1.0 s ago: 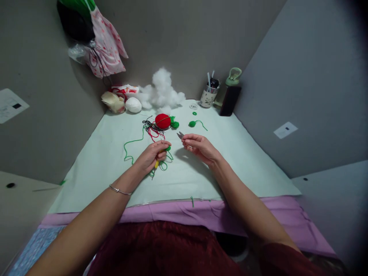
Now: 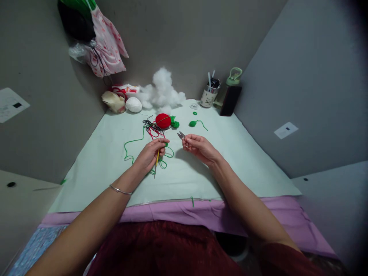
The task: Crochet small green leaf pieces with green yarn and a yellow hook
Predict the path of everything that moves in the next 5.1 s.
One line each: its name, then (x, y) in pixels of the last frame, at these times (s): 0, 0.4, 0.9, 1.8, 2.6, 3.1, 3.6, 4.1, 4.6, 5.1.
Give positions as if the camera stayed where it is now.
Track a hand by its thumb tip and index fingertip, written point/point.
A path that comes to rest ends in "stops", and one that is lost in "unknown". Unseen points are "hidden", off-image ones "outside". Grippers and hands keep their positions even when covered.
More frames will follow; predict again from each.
yellow crochet hook: (158, 158) (159, 156) (163, 157) (182, 145) (190, 139) (191, 133) (199, 131) (201, 156) (196, 164) (194, 170)
green crochet leaf in progress: (166, 144) (163, 142) (167, 145) (167, 141) (188, 152) (190, 143) (191, 134) (189, 160) (184, 168) (181, 163)
loose tangle of green yarn: (163, 162) (156, 168) (157, 174) (176, 163) (186, 159) (181, 193) (156, 150) (149, 166) stops
left hand: (167, 145)/(168, 142) (165, 144)/(166, 138) (167, 143)/(171, 140) (175, 147)/(168, 140) (187, 161)/(184, 159) (191, 188)/(189, 190) (149, 134)/(146, 132) (132, 122)/(140, 161) (177, 164)/(188, 162) (179, 160)/(183, 154)
right hand: (185, 138)/(185, 141) (187, 136)/(188, 140) (169, 158)/(161, 158) (174, 145)/(171, 144) (183, 138)/(181, 136) (189, 136)/(185, 136) (193, 130)/(192, 130) (190, 158)/(194, 153) (186, 165)/(190, 162) (186, 168)/(183, 163)

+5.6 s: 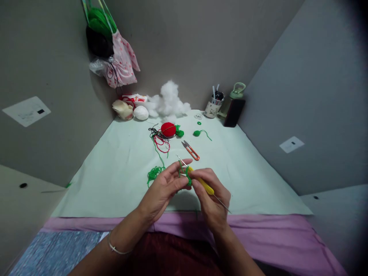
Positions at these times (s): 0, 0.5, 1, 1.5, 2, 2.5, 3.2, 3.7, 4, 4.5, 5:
yellow crochet hook: (202, 183) (206, 182) (210, 185) (208, 184) (209, 184) (209, 177) (212, 178) (215, 184) (214, 186) (214, 173) (227, 186)
left hand: (192, 177)/(192, 161) (191, 179)/(186, 157) (196, 188)/(180, 153) (193, 182)/(178, 151) (193, 180)/(186, 161) (189, 176)/(186, 162) (192, 178)/(188, 164) (192, 181)/(181, 158) (192, 181)/(179, 156) (189, 178)/(186, 162) (188, 180)/(183, 160)
right hand: (192, 181)/(190, 174) (197, 179)/(193, 171) (198, 183)/(197, 179) (189, 179)/(191, 176) (191, 179)/(193, 175) (196, 175)/(196, 172) (199, 175)/(197, 169) (197, 178)/(195, 176) (196, 178)/(192, 175) (206, 171)/(201, 176) (209, 182)/(201, 184)

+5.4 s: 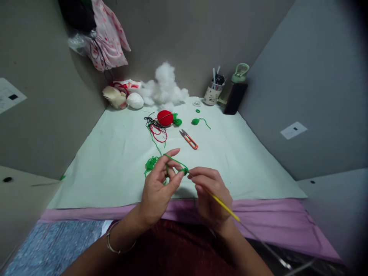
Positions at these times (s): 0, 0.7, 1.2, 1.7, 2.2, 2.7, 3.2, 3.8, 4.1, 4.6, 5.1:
yellow crochet hook: (220, 202) (230, 182) (219, 164) (227, 173) (222, 210) (201, 214) (224, 169) (210, 199) (216, 171) (221, 167) (227, 189)
left hand: (184, 171)/(178, 149) (185, 169)/(177, 148) (189, 170)/(183, 149) (188, 170)/(180, 149) (185, 172)/(178, 149) (191, 173)/(182, 149) (188, 173)/(183, 150) (190, 169)/(190, 154) (190, 171)/(189, 156) (188, 170)/(189, 159) (187, 170)/(187, 157)
right hand: (198, 183)/(189, 181) (207, 174)/(198, 176) (209, 162)/(203, 168) (208, 171)/(200, 175) (196, 186)/(187, 182) (188, 185)/(181, 182) (209, 168)/(202, 172) (193, 176)/(187, 170) (200, 167)/(194, 168) (206, 166)/(200, 168) (201, 180)/(193, 179)

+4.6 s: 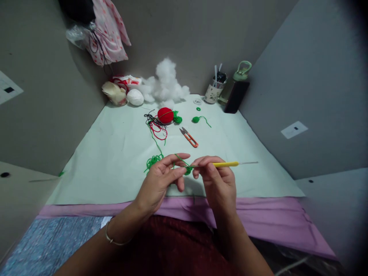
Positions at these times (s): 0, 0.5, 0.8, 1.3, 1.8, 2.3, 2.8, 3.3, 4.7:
yellow crochet hook: (223, 164) (228, 187) (225, 195) (216, 205) (220, 197) (220, 177) (218, 168) (224, 167) (219, 173)
left hand: (189, 167)/(190, 156) (187, 167)/(187, 155) (186, 166)/(184, 151) (189, 169)/(182, 147) (190, 169)/(188, 153) (193, 172)/(188, 151) (192, 170)/(191, 156) (192, 168)/(193, 162) (193, 171)/(189, 152)
right hand: (207, 163)/(201, 166) (201, 177)/(194, 176) (198, 180)/(191, 179) (193, 182)/(188, 175) (195, 179)/(188, 172) (195, 172)/(189, 167) (201, 164)/(195, 164) (203, 162)/(198, 161) (198, 168)/(192, 167)

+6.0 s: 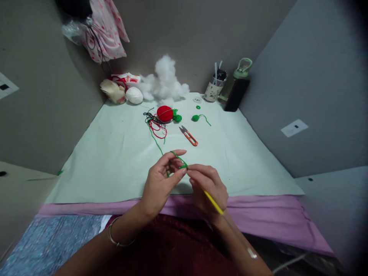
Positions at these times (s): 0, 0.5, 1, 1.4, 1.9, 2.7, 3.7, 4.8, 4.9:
yellow crochet hook: (212, 201) (224, 166) (230, 169) (221, 163) (231, 174) (221, 171) (227, 164) (230, 176) (224, 170)
left hand: (189, 169)/(185, 152) (187, 166)/(185, 148) (186, 161)/(187, 151) (192, 169)/(189, 153) (188, 168)/(189, 154) (191, 168)/(188, 149) (188, 166)/(188, 155) stops
right hand: (190, 178)/(183, 170) (203, 164)/(195, 165) (203, 164)/(197, 162) (204, 161)/(198, 162) (208, 170)/(199, 169) (200, 165)/(193, 164) (210, 163)/(202, 165) (204, 170)/(195, 168) (204, 166)/(196, 166)

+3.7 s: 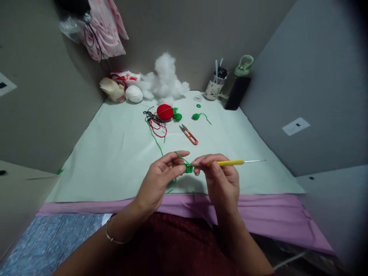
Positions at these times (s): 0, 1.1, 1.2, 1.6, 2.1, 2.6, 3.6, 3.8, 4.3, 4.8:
yellow crochet hook: (228, 163) (230, 175) (224, 168) (218, 182) (227, 164) (231, 170) (231, 170) (231, 171) (230, 167) (232, 173)
left hand: (188, 165)/(188, 154) (186, 164)/(187, 150) (187, 165)/(187, 149) (187, 163)/(189, 152) (187, 164)/(186, 155) (187, 163)/(187, 152) (189, 166)/(186, 147) (189, 166)/(185, 146) (189, 168)/(184, 144) (190, 168)/(189, 155)
right hand: (210, 161)/(202, 164) (204, 169)/(195, 166) (205, 164)/(196, 165) (196, 169)/(191, 163) (208, 160)/(202, 160) (209, 164)/(201, 165) (209, 165)/(201, 167) (209, 166)/(201, 169) (211, 164)/(204, 169) (208, 166)/(201, 166)

